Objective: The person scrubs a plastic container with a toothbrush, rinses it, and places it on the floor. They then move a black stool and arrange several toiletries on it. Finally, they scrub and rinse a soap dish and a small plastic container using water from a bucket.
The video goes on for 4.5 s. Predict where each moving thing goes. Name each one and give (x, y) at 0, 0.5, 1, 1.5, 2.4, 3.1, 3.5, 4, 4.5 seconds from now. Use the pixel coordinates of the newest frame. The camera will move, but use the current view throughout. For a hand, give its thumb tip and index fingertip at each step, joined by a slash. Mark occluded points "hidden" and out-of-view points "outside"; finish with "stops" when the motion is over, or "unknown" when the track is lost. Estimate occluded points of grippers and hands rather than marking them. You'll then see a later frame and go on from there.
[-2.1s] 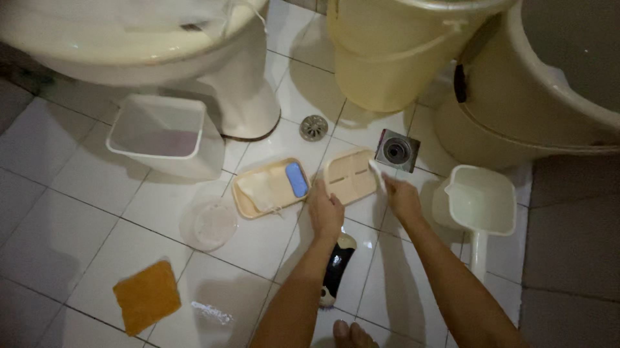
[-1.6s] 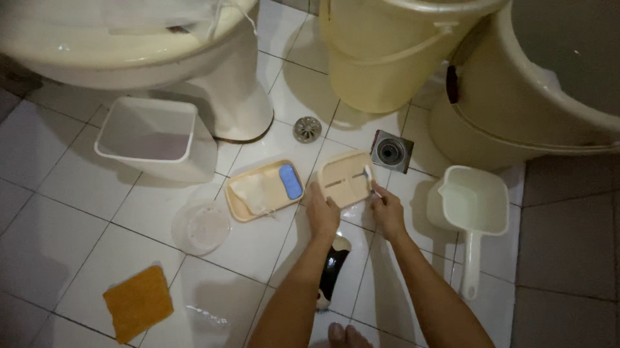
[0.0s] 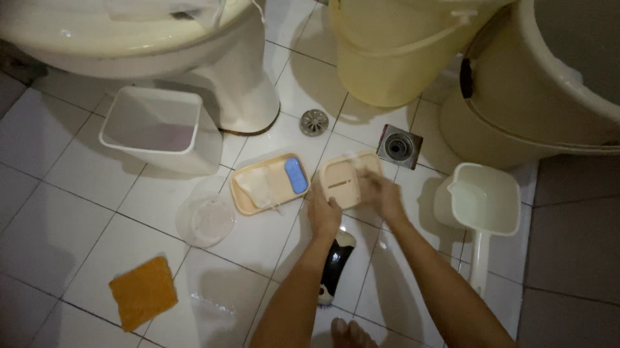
beige slotted soap dish tray: (350, 180) (347, 184) (348, 179) (348, 170) (375, 170) (375, 173) (369, 179) (355, 177) (362, 179)
blue and white toothbrush: (374, 181) (368, 182) (367, 177) (392, 217) (410, 233) (410, 233) (410, 233) (410, 233) (423, 228)
white plastic water dipper: (481, 202) (481, 202) (481, 202) (481, 202) (462, 185) (480, 164) (471, 157) (468, 188) (469, 191)
left hand: (332, 195)/(314, 177) (329, 197)/(317, 173) (328, 193)/(317, 167) (330, 186)/(315, 165) (373, 178)/(372, 171) (354, 180)/(350, 176) (349, 183)/(344, 182) (341, 189)/(329, 179) (331, 177)/(326, 167)
right hand: (364, 194)/(367, 173) (374, 186)/(371, 173) (375, 185)/(369, 174) (405, 215)/(404, 204) (444, 241)/(442, 231) (456, 222)/(458, 212) (454, 215)/(448, 212) (458, 224)/(479, 215) (425, 226)/(421, 221)

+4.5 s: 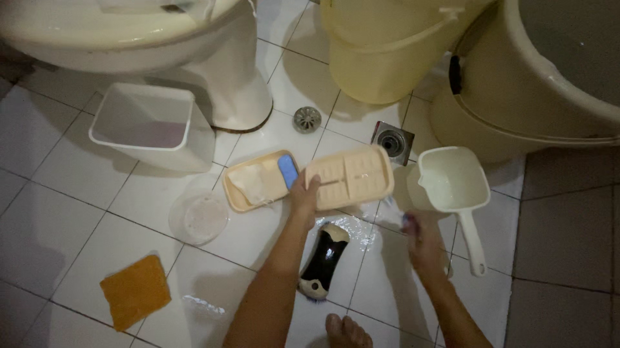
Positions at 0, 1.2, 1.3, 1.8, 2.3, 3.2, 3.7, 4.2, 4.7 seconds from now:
beige slotted soap dish tray: (348, 178) (329, 191) (325, 188) (316, 181) (313, 166) (331, 164) (341, 167) (373, 170) (368, 167)
blue and white toothbrush: (406, 219) (389, 160) (391, 161) (379, 193) (372, 208) (379, 234) stops
white plastic water dipper: (449, 182) (449, 182) (449, 182) (449, 182) (449, 182) (449, 182) (452, 168) (431, 88) (365, 82)
left hand: (318, 177)/(313, 167) (301, 168)/(295, 158) (296, 165)/(289, 154) (292, 158)/(285, 145) (284, 149)/(275, 138) (303, 160)/(286, 150) (326, 169)/(315, 151) (374, 145)/(373, 146) (366, 146)/(362, 141)
right hand: (410, 220)/(406, 216) (396, 161)/(394, 157) (400, 170)/(398, 161) (384, 195)/(381, 191) (380, 208)/(374, 203) (394, 220)/(393, 215) (420, 194)/(420, 198) (388, 121)/(384, 125) (396, 118)/(387, 118)

